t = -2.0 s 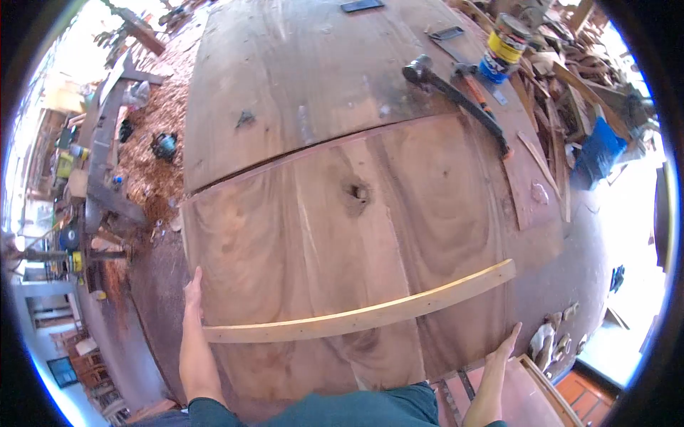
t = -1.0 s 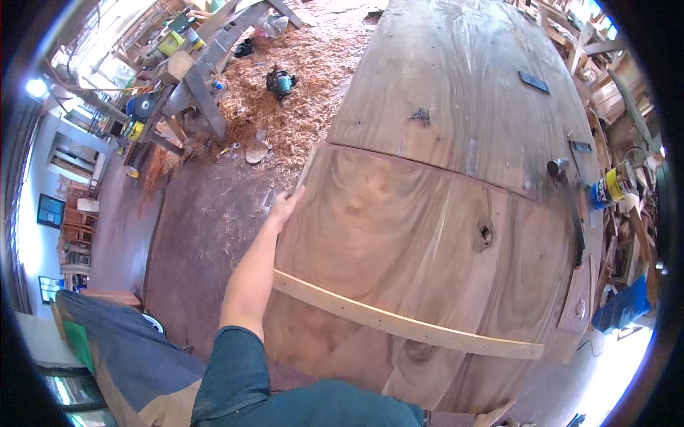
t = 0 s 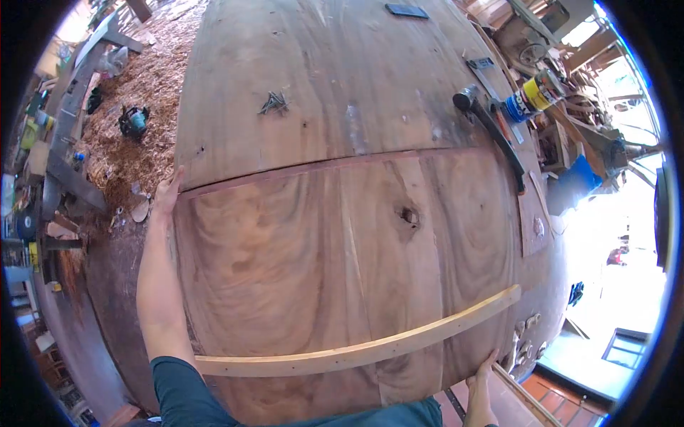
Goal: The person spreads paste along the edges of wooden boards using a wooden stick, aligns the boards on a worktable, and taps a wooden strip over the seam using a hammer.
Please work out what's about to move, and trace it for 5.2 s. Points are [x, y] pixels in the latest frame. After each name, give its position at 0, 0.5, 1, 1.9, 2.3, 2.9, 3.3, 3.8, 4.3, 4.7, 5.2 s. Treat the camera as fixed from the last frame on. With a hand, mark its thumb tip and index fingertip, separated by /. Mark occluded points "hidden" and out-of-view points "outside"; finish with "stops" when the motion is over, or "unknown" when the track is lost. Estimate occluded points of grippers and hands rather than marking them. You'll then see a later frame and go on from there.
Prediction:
wooden board panel with cross strip: [356, 296] [357, 296] [358, 292] [348, 295] [346, 293] [356, 288] [355, 283] [353, 284] [346, 278] stops
dark metal-handled hammer: [493, 133] [493, 133] [493, 133] [493, 133] [493, 133] [493, 133] [494, 126] outside outside outside outside

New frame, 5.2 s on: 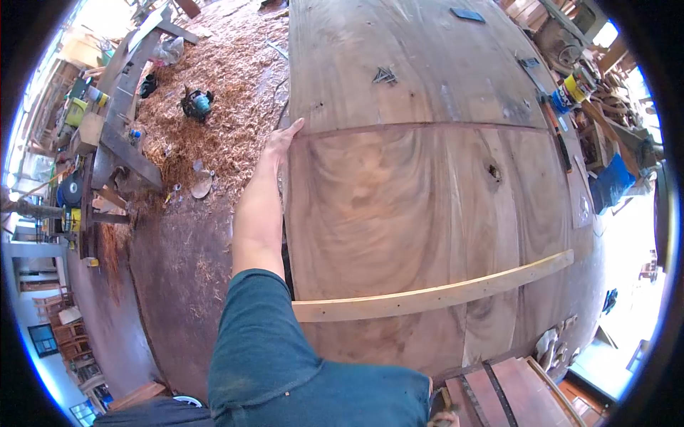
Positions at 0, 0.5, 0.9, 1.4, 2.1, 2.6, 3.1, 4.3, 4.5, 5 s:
wooden board panel with cross strip: [430, 242] [429, 238] [424, 240] [423, 231] [436, 226] stops
dark metal-handled hammer: [447, 406] outside [459, 421] [461, 423] outside [508, 371] [506, 369] outside outside outside
left hand: [302, 121]/[297, 129] [302, 121]/[301, 128] [301, 119]/[302, 129] [297, 119]/[294, 131] [399, 132]/[385, 109] [469, 143]/[447, 113] unknown
right hand: [456, 406]/[452, 411] [463, 419]/[460, 419] [467, 412]/[463, 411] [467, 419]/[464, 416] outside [508, 369]/[505, 373] [503, 370]/[501, 372] outside outside outside/[395, 426]

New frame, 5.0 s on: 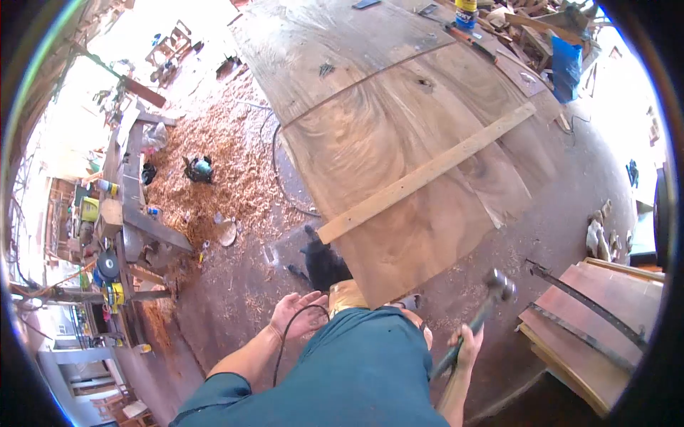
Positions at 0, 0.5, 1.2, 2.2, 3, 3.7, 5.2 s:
wooden board panel with cross strip: [411, 160] [411, 160] [411, 160] [415, 160] [408, 160] [416, 163] [433, 140]
dark metal-handled hammer: [477, 318] [446, 247] [447, 263] [441, 309] [466, 377] [450, 291] [541, 309]
left hand: [299, 298]/[319, 296] [316, 354]/[321, 352] [319, 340]/[321, 338] [286, 113]/[281, 127] [284, 112]/[288, 123] [290, 111]/[282, 122] [466, 154]/[456, 134]
right hand: [465, 325]/[469, 319] [437, 259]/[453, 251] [438, 267]/[440, 258] [438, 308]/[436, 307] [489, 358]/[476, 361] [446, 284]/[445, 285] [541, 300]/[539, 305]

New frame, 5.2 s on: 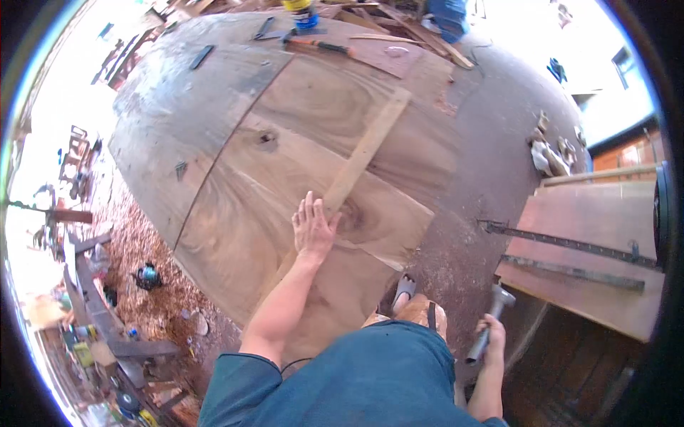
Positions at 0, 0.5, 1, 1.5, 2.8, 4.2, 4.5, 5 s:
dark metal-handled hammer: [489, 320] [463, 236] [458, 213] [486, 207] [461, 243] [423, 342] [402, 338] [396, 339]
left hand: [337, 216]/[317, 200] [339, 214]/[318, 199] [337, 214]/[317, 198] [337, 213]/[318, 197] [336, 210]/[318, 193] [305, 259]/[285, 237] stops
right hand: [487, 311]/[487, 316] [458, 236]/[460, 243] [463, 204]/[465, 211] [484, 192]/[485, 198] [456, 236]/[456, 242] [421, 325]/[424, 332] [400, 331]/[399, 334] [398, 335]/[395, 337]

